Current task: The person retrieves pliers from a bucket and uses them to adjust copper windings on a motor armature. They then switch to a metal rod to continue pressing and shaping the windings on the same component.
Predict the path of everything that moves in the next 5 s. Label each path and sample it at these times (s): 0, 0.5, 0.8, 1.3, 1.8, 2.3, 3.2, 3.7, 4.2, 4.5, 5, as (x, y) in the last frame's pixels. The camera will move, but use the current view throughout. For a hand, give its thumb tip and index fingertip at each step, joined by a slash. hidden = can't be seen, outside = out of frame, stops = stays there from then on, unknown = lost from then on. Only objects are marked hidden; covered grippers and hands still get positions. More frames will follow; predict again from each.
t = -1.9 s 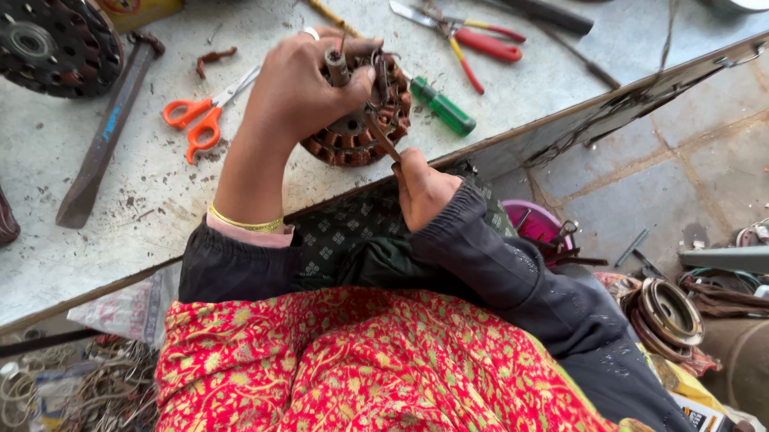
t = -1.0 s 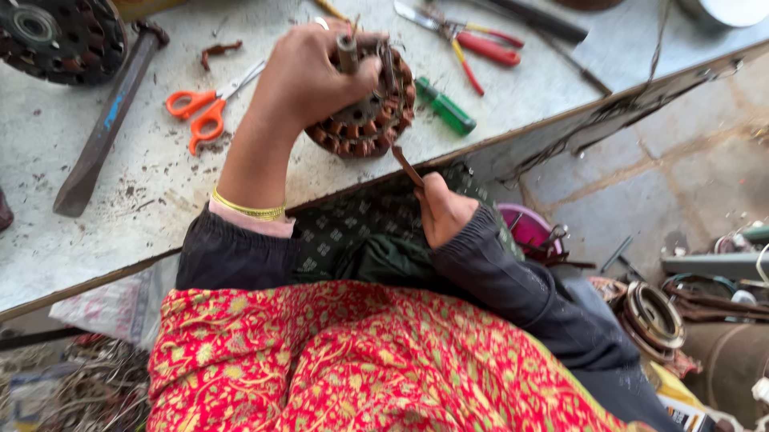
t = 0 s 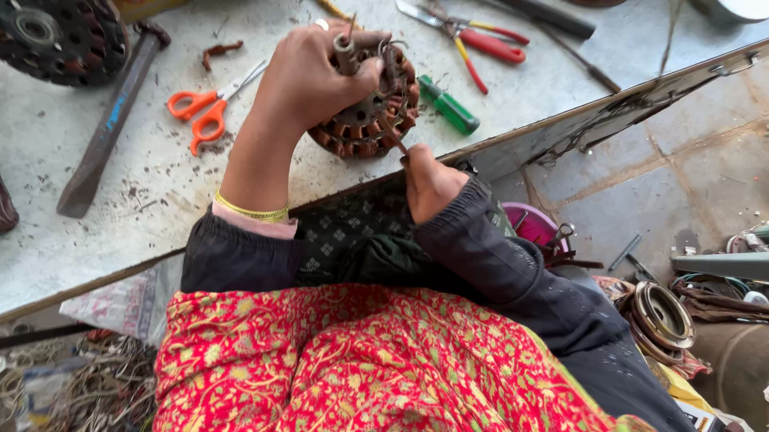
copper-wound motor armature with shaft: (362, 102) (358, 99) (360, 104) (363, 101) (360, 103) (354, 92) (346, 95) (352, 97) (364, 105) (345, 101) (358, 102)
flat rusty metal blade: (395, 139) (405, 160) (410, 168) (436, 169) (408, 138) (424, 141) (412, 132) (392, 125) (400, 145) (434, 228) (410, 162)
left hand: (374, 61)/(380, 28) (370, 63)/(378, 34) (373, 67)/(383, 37) (377, 72)/(384, 40) (376, 71)/(382, 40) (368, 55)/(369, 39) (359, 53)/(368, 31) (362, 54)/(370, 29) (370, 69)/(376, 40) (360, 54)/(361, 32) (366, 66)/(379, 37)
right hand: (408, 168)/(412, 150) (418, 192)/(426, 184) (428, 204)/(436, 196) (451, 202)/(452, 201) (439, 166)/(449, 155) (455, 163)/(462, 158) (436, 150)/(448, 157) (413, 131)/(430, 156) (420, 177)/(426, 177) (427, 207)/(434, 205) (422, 192)/(419, 182)

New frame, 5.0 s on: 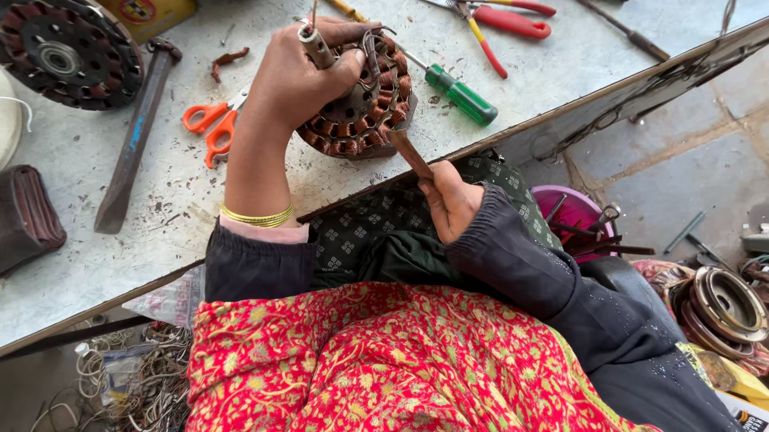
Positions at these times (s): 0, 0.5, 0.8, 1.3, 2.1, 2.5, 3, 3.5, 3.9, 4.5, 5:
flat rusty metal blade: (411, 155) (404, 163) (399, 153) (414, 153) (408, 165) (416, 158) (397, 126) (395, 127) (428, 171) (462, 165) (586, 132)
left hand: (354, 58)/(368, 25) (352, 55)/(364, 24) (352, 62)/(365, 28) (350, 58)/(361, 30) (352, 61)/(369, 28) (351, 63)/(369, 29) (351, 52)/(358, 23) (354, 50)/(358, 20) (352, 48)/(364, 18) (373, 79)/(349, 19) (365, 83)/(347, 34)
right hand: (425, 186)/(421, 175) (422, 187)/(426, 176) (413, 181)/(424, 180) (431, 184)/(433, 169) (442, 189)/(433, 160) (434, 187)/(426, 172) (414, 158)/(424, 152) (422, 155)/(423, 147) (450, 194)/(457, 194) (477, 192)/(477, 165) (548, 166)/(575, 146)

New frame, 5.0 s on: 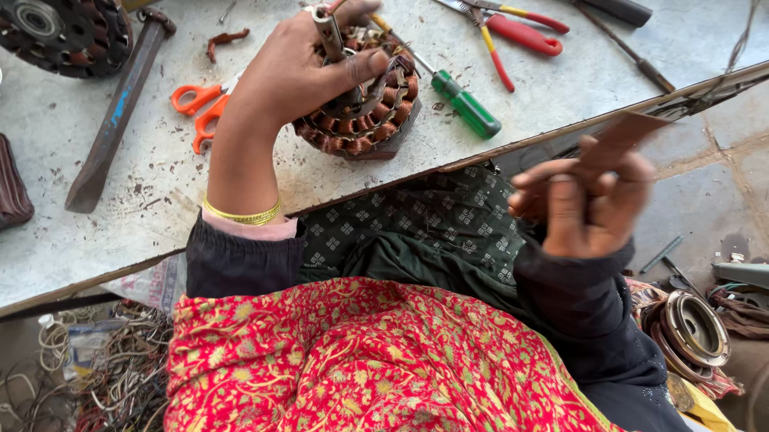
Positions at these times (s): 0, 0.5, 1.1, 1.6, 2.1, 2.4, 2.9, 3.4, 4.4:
copper-wound motor armature with shaft: (354, 94) (363, 88) (369, 89) (364, 90) (374, 82) (382, 90) (377, 86) (378, 85) (372, 80)
flat rusty metal blade: (610, 146) (433, 164) (421, 113) (419, 134) (432, 133) (438, 142) (433, 122) (417, 122) (416, 113)
left hand: (384, 71)/(368, 14) (379, 36)/(370, 1) (403, 45)/(355, 33) (377, 35)/(378, 6) (380, 34)/(386, 8) (389, 40)/(397, 9) (385, 36)/(390, 6) (384, 34)/(394, 0) (372, 30)/outside
right hand: (567, 177)/(597, 160) (448, 189)/(442, 152) (432, 155)/(445, 148) (428, 168)/(443, 167) (441, 169)/(454, 169) (451, 181)/(455, 173) (442, 160)/(452, 162) (431, 163)/(445, 158) (441, 155)/(441, 153)

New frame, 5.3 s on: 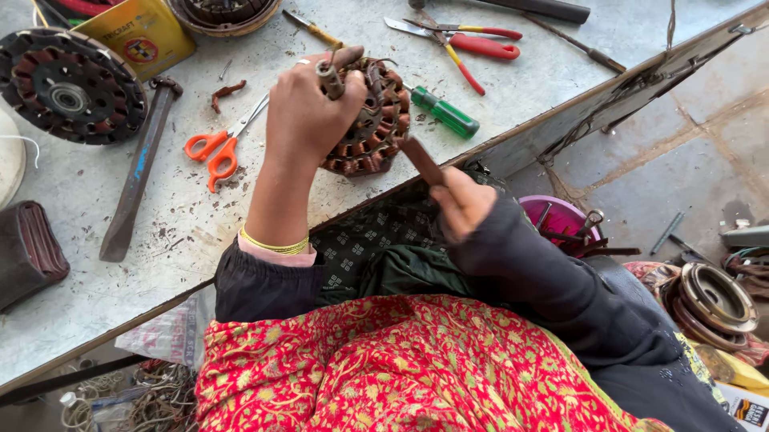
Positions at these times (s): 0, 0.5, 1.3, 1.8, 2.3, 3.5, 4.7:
copper-wound motor armature with shaft: (356, 120) (355, 118) (365, 119) (373, 124) (373, 122) (369, 107) (364, 102)
flat rusty metal blade: (424, 163) (404, 141) (422, 170) (422, 183) (417, 183) (400, 127) (398, 143)
left hand: (351, 76)/(355, 47) (355, 74)/(353, 50) (359, 70)/(366, 41) (374, 87)/(387, 57) (374, 89)/(389, 54) (362, 65)/(365, 39) (356, 60)/(360, 37)
right hand: (438, 205)/(441, 204) (419, 173)/(430, 175) (431, 197)/(436, 187) (434, 207)/(430, 222) (432, 204)/(424, 194) (418, 167)/(430, 163) (416, 184)/(420, 175)

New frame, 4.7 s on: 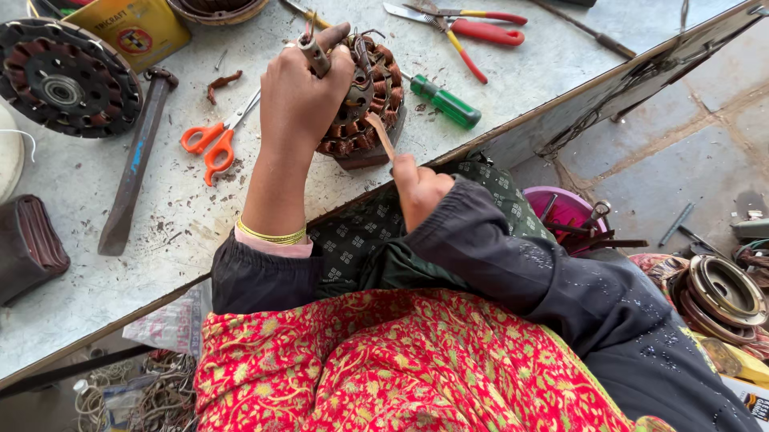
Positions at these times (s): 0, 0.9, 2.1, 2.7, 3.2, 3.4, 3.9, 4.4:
copper-wound motor armature with shaft: (347, 98) (345, 114) (350, 119) (343, 118) (350, 122) (350, 123) (348, 119) (351, 126)
flat rusty metal blade: (383, 138) (389, 115) (389, 122) (429, 141) (390, 122) (407, 145) (388, 124) (390, 126)
left hand: (336, 56)/(340, 32) (357, 71)/(357, 51) (358, 76)/(354, 54) (350, 76)/(349, 54) (360, 80)/(356, 54) (359, 82)/(356, 55) (357, 77)/(355, 55) (361, 83)/(356, 64)
right hand: (404, 179)/(408, 170) (402, 137)/(414, 135) (411, 148)/(421, 142) (442, 173)/(448, 167) (404, 149)/(406, 136) (422, 174)/(434, 170) (403, 150)/(407, 140) (405, 155)/(411, 140)

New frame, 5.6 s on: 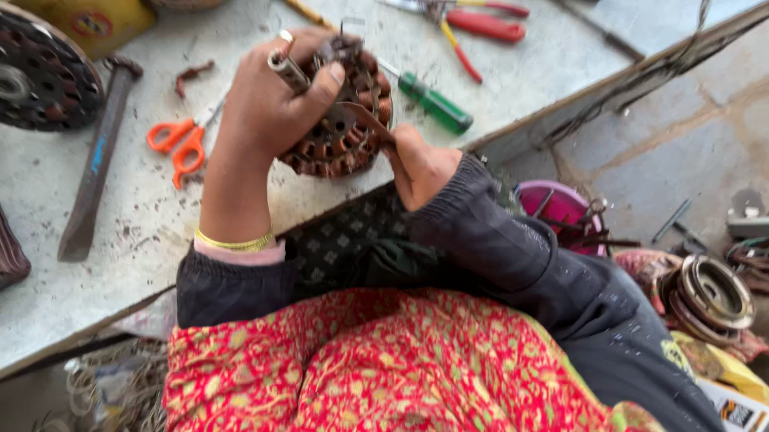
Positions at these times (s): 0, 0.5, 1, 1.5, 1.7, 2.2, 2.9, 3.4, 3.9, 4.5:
copper-wound motor armature with shaft: (333, 118) (321, 110) (331, 115) (316, 110) (314, 118) (317, 119) (320, 124) (316, 128) (317, 117) (321, 116)
flat rusty metal blade: (371, 122) (396, 148) (382, 121) (413, 178) (453, 164) (368, 131) (383, 145) (392, 155) (592, 133) (610, 134)
left hand: (340, 77)/(347, 44) (327, 70)/(340, 36) (337, 72)/(339, 45) (321, 64)/(322, 42) (319, 80)/(320, 54) (320, 81)/(323, 59) (331, 82)/(322, 49) (317, 76)/(305, 49) (334, 76)/(315, 30) (334, 88)/(327, 41)
right hand: (391, 158)/(400, 148) (408, 179)/(417, 172) (393, 154)/(399, 137) (420, 192)/(422, 179) (454, 187)/(452, 187) (380, 166)/(390, 159) (403, 177)/(418, 177) (406, 181)/(415, 176) (598, 184)/(555, 137) (566, 183)/(604, 170)

